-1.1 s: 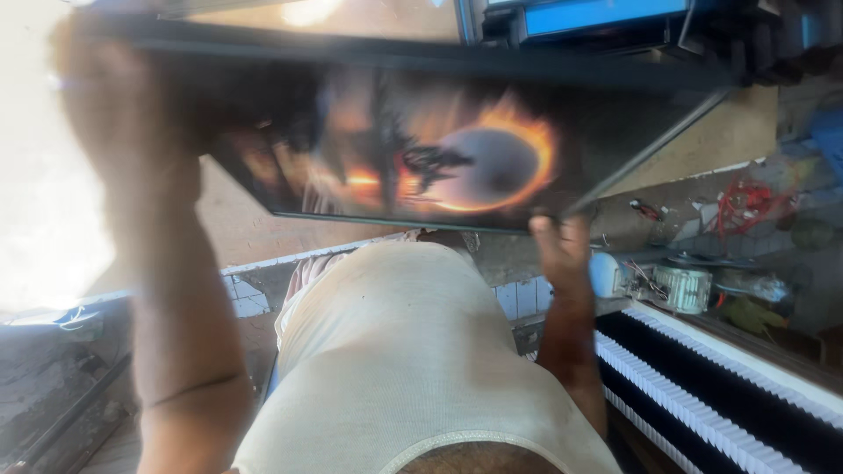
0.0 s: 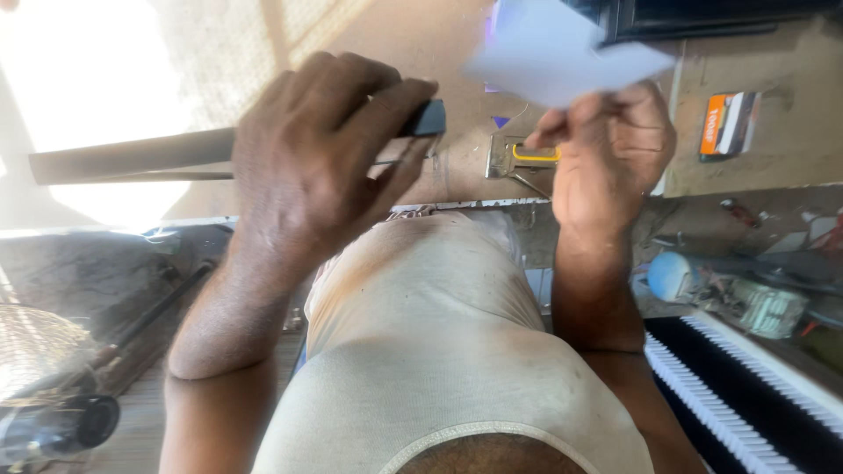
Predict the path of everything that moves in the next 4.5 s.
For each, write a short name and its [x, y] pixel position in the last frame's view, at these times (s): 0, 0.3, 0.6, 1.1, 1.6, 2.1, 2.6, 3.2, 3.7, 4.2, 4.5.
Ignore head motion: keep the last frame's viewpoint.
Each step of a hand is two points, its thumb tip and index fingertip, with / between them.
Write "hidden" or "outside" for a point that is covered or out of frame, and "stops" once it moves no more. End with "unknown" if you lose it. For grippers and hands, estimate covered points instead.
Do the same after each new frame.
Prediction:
black picture frame with white back: [230, 151] [259, 129] [271, 140] [254, 163] [216, 185] [317, 216] [335, 173] [343, 179] [346, 169] [276, 218] [236, 249]
white paper corner protector: [560, 55] [482, 96] [452, 117] [433, 132] [384, 171] [434, 195] [437, 149] [432, 148] [440, 154] [409, 159] [326, 203]
white paper corner protector: hidden hidden hidden hidden hidden hidden hidden hidden hidden [482, 31] [462, 4]
metal and yellow staple gun: [524, 155] [524, 155] [524, 155] [524, 155] [524, 155] [509, 151] [515, 162] [471, 160] [512, 150] [534, 140] hidden
left hand: [438, 132]/[419, 77] [456, 152]/[431, 64] [450, 127]/[418, 75] [423, 144]/[388, 147] [373, 191]/[364, 152] [438, 238]/[422, 211] [449, 169]/[438, 156] [449, 168]/[430, 169] [373, 236]/[371, 231] [292, 316]/[269, 315] [299, 245]/[258, 215]
right hand: [580, 98]/[581, 89] [494, 138]/[513, 116] [468, 138]/[485, 115] [457, 164]/[469, 118] [351, 143]/[394, 162] [489, 188]/[497, 149] [498, 176]/[520, 165] [453, 175]/[481, 166] [486, 158]/[519, 146] [490, 64]/[490, 56] [511, 5]/[513, 8]

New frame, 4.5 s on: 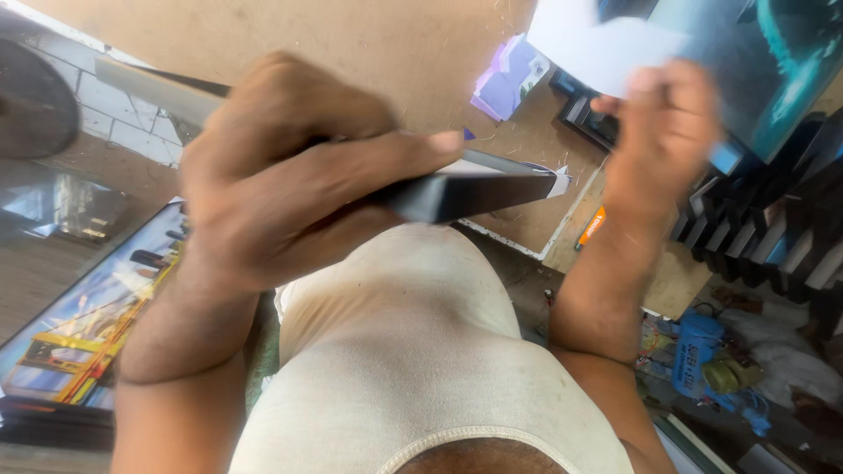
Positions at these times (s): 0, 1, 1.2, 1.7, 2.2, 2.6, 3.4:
black picture frame with white back: [356, 155] [299, 131] [318, 135] [303, 122] [287, 77] [287, 86] [282, 88]
white paper corner protector: [599, 46] [498, 150] [495, 195] [488, 175] [431, 137] [427, 133] [417, 135]
metal and yellow staple gun: hidden hidden hidden hidden [476, 181] [471, 177] [448, 168]
left hand: [441, 196]/[441, 138] [477, 196]/[468, 165] [481, 220]/[460, 190] [469, 192]/[487, 136] [434, 154]/[425, 145] [425, 155]/[416, 141] [393, 163]/[394, 130]
right hand: [638, 81]/[634, 83] [535, 188]/[582, 162] [516, 220]/[536, 171] [528, 122]/[520, 129] [463, 209]/[483, 181] [455, 183]/[474, 189] [432, 176]/[456, 179]

